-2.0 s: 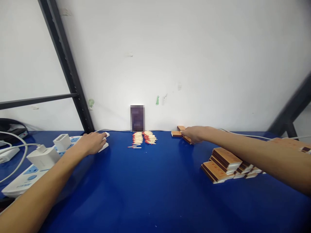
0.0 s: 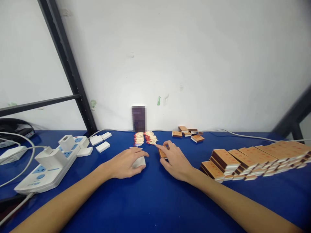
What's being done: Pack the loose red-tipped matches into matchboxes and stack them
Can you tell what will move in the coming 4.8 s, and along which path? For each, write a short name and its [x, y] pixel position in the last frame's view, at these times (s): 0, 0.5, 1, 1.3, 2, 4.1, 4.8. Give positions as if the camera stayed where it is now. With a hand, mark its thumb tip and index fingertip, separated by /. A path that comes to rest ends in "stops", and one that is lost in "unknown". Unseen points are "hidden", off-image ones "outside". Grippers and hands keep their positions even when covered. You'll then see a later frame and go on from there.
red-tipped match: [138, 149] [138, 149] [138, 149] [138, 149] [144, 164] hidden hidden
left hand: [144, 167]/[150, 157] [135, 147]/[135, 146] [135, 146]/[134, 150] [137, 147]/[136, 150] [134, 151]/[133, 152] unknown
right hand: [163, 157]/[155, 147] [154, 170]/[145, 162] [151, 179]/[142, 170] [152, 177]/[143, 169] [152, 177]/[143, 165] [143, 159]/[142, 163] [142, 172]/[143, 160]

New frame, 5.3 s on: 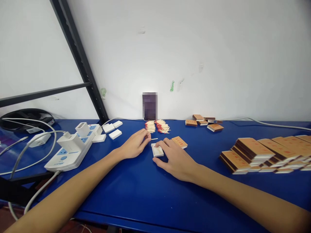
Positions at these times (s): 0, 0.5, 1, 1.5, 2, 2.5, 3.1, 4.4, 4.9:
red-tipped match: [154, 139] [156, 141] [157, 148] [156, 151] hidden hidden hidden hidden hidden
small bunch of red-tipped matches: hidden hidden hidden hidden hidden hidden hidden [151, 134] [151, 141]
left hand: [150, 138]/[150, 141] [152, 140]/[152, 143] [155, 144]/[154, 148] [148, 136]/[148, 139] [145, 136]/[146, 134] [147, 136]/[146, 139] [148, 140]/[145, 143] [148, 135]/[148, 134] [149, 139]/[146, 143]
right hand: [156, 158]/[155, 149] [158, 156]/[163, 156] [164, 155]/[161, 146] [162, 155]/[159, 153] [161, 155]/[156, 154] [161, 156]/[156, 154] [163, 156]/[152, 144] [163, 156]/[156, 151] [163, 155]/[157, 140]

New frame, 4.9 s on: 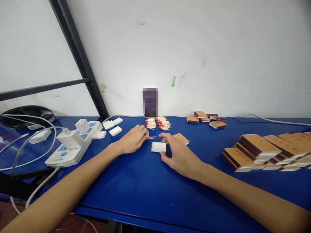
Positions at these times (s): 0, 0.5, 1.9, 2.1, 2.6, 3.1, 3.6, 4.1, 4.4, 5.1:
small bunch of red-tipped matches: [152, 138] [158, 147] [158, 147] [158, 147] hidden hidden hidden hidden hidden hidden
small bunch of red-tipped matches: hidden hidden [150, 131] [154, 136] [158, 145] [158, 146] [158, 147] hidden hidden hidden
red-tipped match: hidden hidden hidden hidden hidden hidden [152, 141] [160, 146] [160, 146] hidden
left hand: [149, 135]/[147, 140] [153, 139]/[151, 140] [145, 130]/[144, 133] [150, 135]/[148, 139] [155, 143]/[152, 147] [155, 142]/[155, 144] [149, 138]/[147, 142] [158, 145]/[156, 148] [158, 146]/[156, 148] [146, 132]/[148, 127]

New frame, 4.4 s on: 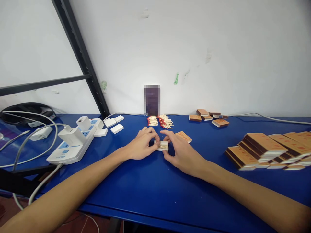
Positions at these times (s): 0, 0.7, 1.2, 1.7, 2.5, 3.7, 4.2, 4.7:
small bunch of red-tipped matches: hidden [151, 127] [151, 131] [162, 143] [161, 144] stops
left hand: [160, 144]/[158, 146] [148, 130]/[150, 125] [148, 131]/[146, 134] [159, 141]/[155, 145] [158, 143]/[156, 147] [158, 142]/[155, 145] [158, 141]/[155, 145] [154, 135]/[154, 137]
right hand: [165, 151]/[159, 133] [166, 150]/[159, 134] [166, 151]/[159, 134] [166, 151]/[160, 131] [165, 147]/[164, 144] [167, 140]/[166, 144] [168, 142]/[165, 144] [168, 143]/[164, 142]

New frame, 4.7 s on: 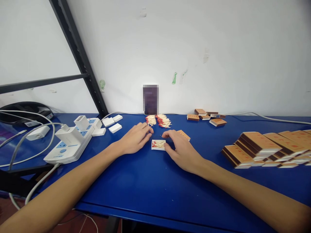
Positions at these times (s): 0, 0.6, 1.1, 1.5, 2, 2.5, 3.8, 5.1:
red-tipped match: hidden [147, 130] [148, 133] [161, 145] hidden hidden hidden hidden
left hand: [152, 134]/[152, 136] [143, 130]/[148, 131] [147, 132]/[146, 135] [162, 143]/[160, 146] [150, 127]/[148, 126] [147, 127]/[146, 129] [155, 144]/[148, 142] [150, 139]/[156, 145]
right hand: [166, 142]/[162, 141] [163, 149]/[159, 149] [163, 151]/[156, 139] [163, 150]/[158, 127] [162, 150]/[157, 147] [161, 151]/[151, 142] [162, 152]/[158, 145] [162, 152]/[157, 131]

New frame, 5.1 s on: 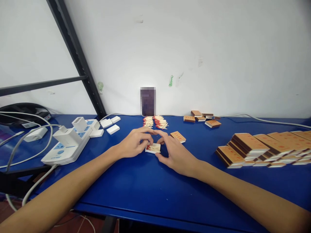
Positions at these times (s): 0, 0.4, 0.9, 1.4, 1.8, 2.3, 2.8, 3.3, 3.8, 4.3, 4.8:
white matchbox tray: [153, 148] [153, 148] [153, 148] [153, 148] [153, 148] [154, 149] [153, 148] [154, 150] [155, 153] stops
small bunch of red-tipped matches: hidden [148, 128] [151, 134] [152, 135] [152, 136] [154, 139] [154, 146] [155, 149] [155, 152] [156, 154] [156, 154]
left hand: [147, 140]/[153, 146] [148, 132]/[151, 129] [148, 132]/[148, 134] [150, 134]/[149, 134] [151, 134]/[148, 136] [150, 137]/[148, 141] [152, 154]/[152, 146] [153, 156]/[153, 148] [153, 159]/[153, 151] [149, 137]/[151, 133] [145, 134]/[149, 132]
right hand: [158, 153]/[153, 133] [158, 154]/[154, 142] [159, 154]/[154, 140] [159, 153]/[154, 133] [158, 153]/[153, 134] [158, 154]/[154, 133] [160, 153]/[158, 147] [160, 149]/[157, 148] [159, 151]/[156, 153] [163, 127]/[158, 119] [164, 128]/[156, 116]

